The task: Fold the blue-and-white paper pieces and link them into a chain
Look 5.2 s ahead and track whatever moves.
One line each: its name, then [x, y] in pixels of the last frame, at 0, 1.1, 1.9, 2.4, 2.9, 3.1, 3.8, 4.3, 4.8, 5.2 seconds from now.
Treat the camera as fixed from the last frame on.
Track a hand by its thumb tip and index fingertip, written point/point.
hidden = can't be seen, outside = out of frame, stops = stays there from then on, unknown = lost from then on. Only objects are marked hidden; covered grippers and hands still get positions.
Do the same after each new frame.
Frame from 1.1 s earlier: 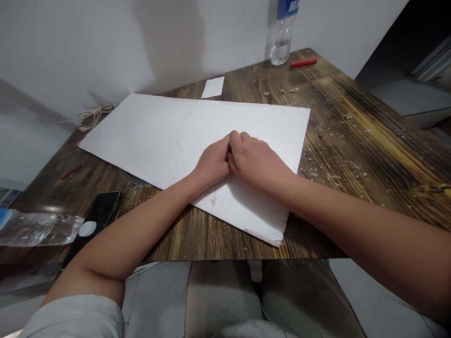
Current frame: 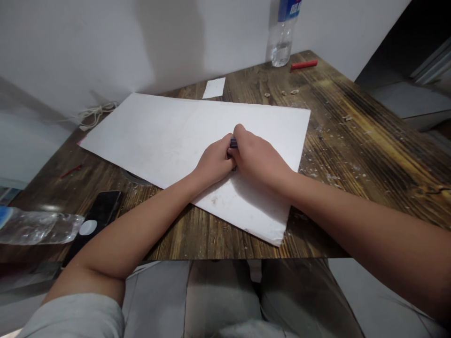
bunch of blue-and-white paper pieces: [233, 144] [233, 144] [232, 147] [234, 147] [237, 146] [237, 146] [240, 144] [242, 147] stops
left hand: [233, 156]/[238, 151] [234, 156]/[236, 152] [239, 149]/[239, 147] [244, 146]/[243, 145] [245, 147]/[246, 144] [245, 148]/[246, 145] [245, 152]/[243, 155] [248, 160]/[245, 161] stops
right hand: [233, 149]/[232, 147] [240, 144]/[238, 149] [236, 135]/[240, 141] [237, 126]/[242, 134] [237, 120]/[239, 124] [237, 120]/[238, 125] [237, 122]/[240, 129] [239, 123]/[247, 133] [238, 128]/[245, 136] [238, 129]/[244, 138]

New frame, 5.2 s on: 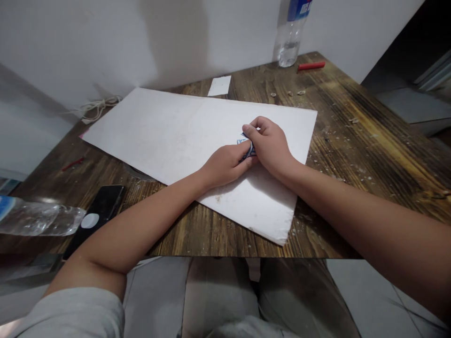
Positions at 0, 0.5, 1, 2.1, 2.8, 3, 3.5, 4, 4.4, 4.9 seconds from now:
bunch of blue-and-white paper pieces: [247, 146] [247, 146] [248, 146] [247, 146] [248, 147] [248, 147] [245, 149] [242, 145] [248, 139] [221, 128]
fanned pile of blue-and-white paper pieces: hidden hidden hidden hidden hidden hidden [267, 174] [246, 176] [230, 178] [230, 178]
left hand: [253, 160]/[250, 160] [255, 160]/[250, 160] [256, 160]/[251, 161] [256, 160]/[250, 161] [257, 161]/[251, 162] [258, 161]/[251, 162] [263, 181]/[252, 180] [265, 192]/[252, 189] [252, 150]/[248, 153] [227, 118]/[225, 131]
right hand: [245, 127]/[250, 136] [244, 126]/[250, 135] [245, 126]/[250, 134] [246, 127]/[250, 135] [244, 127]/[248, 136] [243, 129]/[245, 137] [239, 133]/[242, 139] [236, 130]/[244, 145] [242, 127]/[245, 141] [238, 133]/[240, 143]

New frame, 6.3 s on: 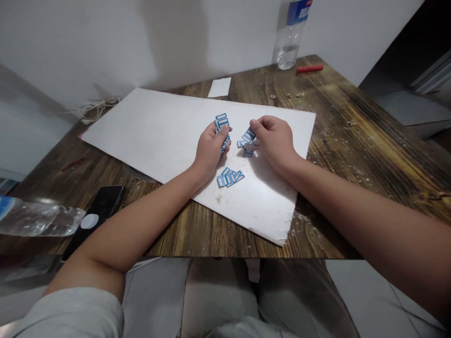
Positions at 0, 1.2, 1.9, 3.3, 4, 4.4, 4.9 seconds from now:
small cluster of blue-and-white paper pieces: [249, 137] [259, 126] [247, 133] [242, 150] stops
right hand: [252, 121]/[252, 133] [266, 108]/[262, 124] [250, 124]/[252, 129] [251, 130]/[249, 134] [242, 141]/[244, 136] [248, 129]/[248, 130] [250, 132]/[248, 128]

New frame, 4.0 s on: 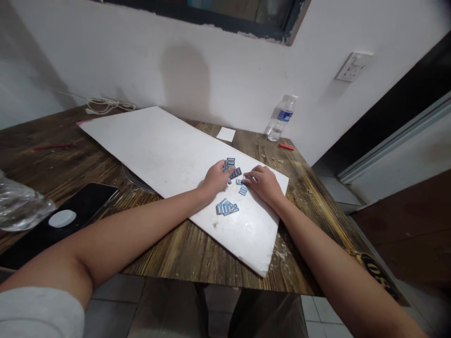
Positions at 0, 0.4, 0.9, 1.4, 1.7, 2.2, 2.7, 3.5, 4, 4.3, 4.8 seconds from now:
bunch of blue-and-white paper pieces: [230, 167] [231, 167] [231, 167] [231, 168] [234, 170] [233, 168] [233, 168] [234, 169] [235, 169] [235, 169] [238, 177]
small cluster of blue-and-white paper pieces: [242, 189] [242, 189] [242, 189] [242, 189] [243, 186] [245, 182] [251, 192] [255, 196] stops
left hand: [234, 167]/[234, 169] [234, 167]/[234, 169] [235, 168]/[234, 169] [236, 169]/[235, 170] [239, 171]/[238, 172] [238, 169]/[236, 172] [238, 169]/[236, 172] [240, 171]/[238, 174] [240, 171]/[237, 175] [241, 172]/[238, 175] [243, 183]/[242, 184]
right hand: [242, 180]/[243, 177] [249, 173]/[249, 174] [250, 176]/[249, 172] [243, 179]/[242, 182] [244, 178]/[246, 182] [248, 173]/[249, 176] [242, 181]/[246, 191] [251, 169]/[249, 182] [249, 173]/[253, 183] [250, 169]/[252, 180] [244, 176]/[247, 180]

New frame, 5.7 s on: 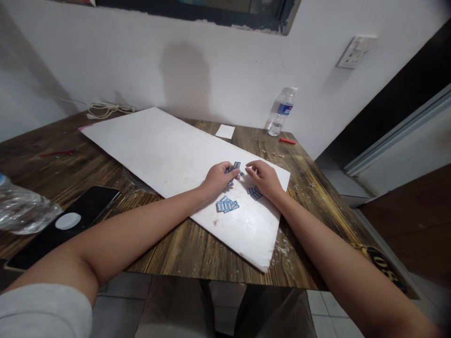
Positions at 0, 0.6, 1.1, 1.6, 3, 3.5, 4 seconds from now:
left hand: [241, 170]/[236, 174] [245, 179]/[239, 182] [236, 166]/[235, 171] [237, 166]/[234, 172] [246, 175]/[241, 179] stops
right hand: [246, 168]/[245, 169] [243, 174]/[243, 171] [246, 170]/[249, 176] [246, 169]/[246, 171] [244, 173]/[249, 177] [248, 167]/[251, 173] [246, 170]/[252, 175]

